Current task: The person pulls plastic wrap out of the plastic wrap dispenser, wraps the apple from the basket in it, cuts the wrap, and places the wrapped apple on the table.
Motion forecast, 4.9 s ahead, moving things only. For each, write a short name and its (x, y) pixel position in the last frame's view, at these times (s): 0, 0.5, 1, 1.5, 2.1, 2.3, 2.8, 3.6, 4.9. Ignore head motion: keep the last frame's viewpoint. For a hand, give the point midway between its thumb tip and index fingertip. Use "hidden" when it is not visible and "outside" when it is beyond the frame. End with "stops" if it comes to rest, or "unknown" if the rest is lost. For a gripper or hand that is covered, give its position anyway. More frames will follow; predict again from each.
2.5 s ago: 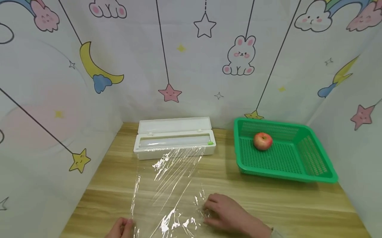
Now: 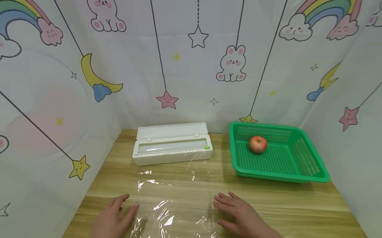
left hand: (133, 199) (149, 194) (158, 194) (159, 192) (159, 190) (160, 190) (160, 191) stops
right hand: (211, 210) (217, 191) (229, 168) (241, 151) (250, 142) (251, 141) (250, 140) (251, 138) (253, 142)

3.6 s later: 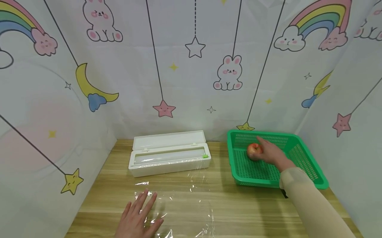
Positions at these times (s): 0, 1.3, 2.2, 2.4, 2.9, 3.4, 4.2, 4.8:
red apple: (255, 151) (255, 151) (258, 150) (257, 147) (249, 145) (232, 150) (213, 156) (204, 160)
left hand: (158, 205) (157, 206) (159, 206) (160, 205) (161, 203) (162, 196) (171, 176) (182, 166)
right hand: (250, 145) (252, 149) (253, 148) (252, 145) (245, 144) (227, 147) (209, 154) (200, 157)

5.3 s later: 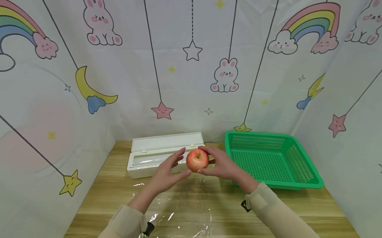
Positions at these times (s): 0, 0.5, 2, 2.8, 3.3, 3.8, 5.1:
red apple: (198, 161) (197, 161) (182, 176) (172, 193) (168, 207) (167, 216) (167, 220)
left hand: (185, 159) (189, 159) (176, 174) (166, 191) (163, 205) (161, 215) (161, 218)
right hand: (195, 159) (194, 160) (180, 173) (170, 191) (167, 205) (165, 213) (165, 217)

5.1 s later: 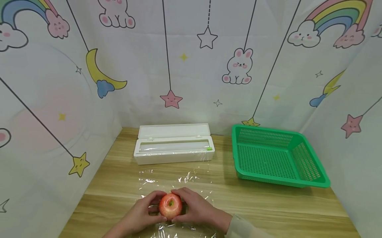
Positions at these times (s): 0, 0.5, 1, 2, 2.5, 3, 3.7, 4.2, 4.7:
left hand: (165, 205) (165, 205) (165, 204) (155, 214) (152, 230) (151, 232) (137, 235) (129, 230) (129, 230)
right hand: (169, 204) (169, 204) (171, 202) (180, 204) (183, 210) (187, 216) (197, 226) (204, 225) (205, 226)

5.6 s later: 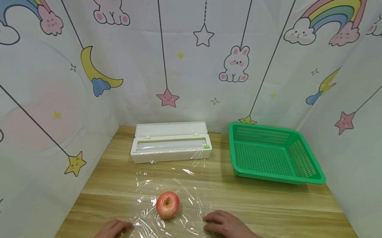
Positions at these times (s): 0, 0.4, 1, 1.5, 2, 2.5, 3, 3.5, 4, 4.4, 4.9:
right hand: (203, 230) (202, 228) (203, 223) (202, 217) (200, 208) (200, 200) (200, 199) (200, 195) (180, 207) (178, 207) (179, 204)

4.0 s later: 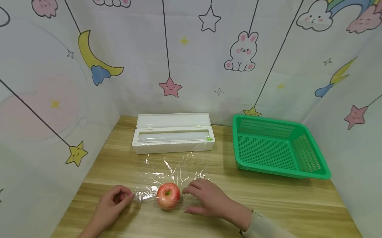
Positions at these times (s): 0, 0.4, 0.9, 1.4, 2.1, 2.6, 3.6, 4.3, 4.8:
clear plastic wrap sheet: (171, 180) (171, 180) (171, 180) (171, 180) (172, 178) (172, 178) (172, 177) (172, 173) (172, 170)
left hand: (131, 193) (130, 193) (131, 191) (131, 187) (169, 198) (171, 197) (170, 195) (170, 186) (169, 182)
right hand: (182, 200) (179, 200) (180, 196) (179, 196) (181, 195) (182, 194) (170, 200) (173, 196) (174, 189)

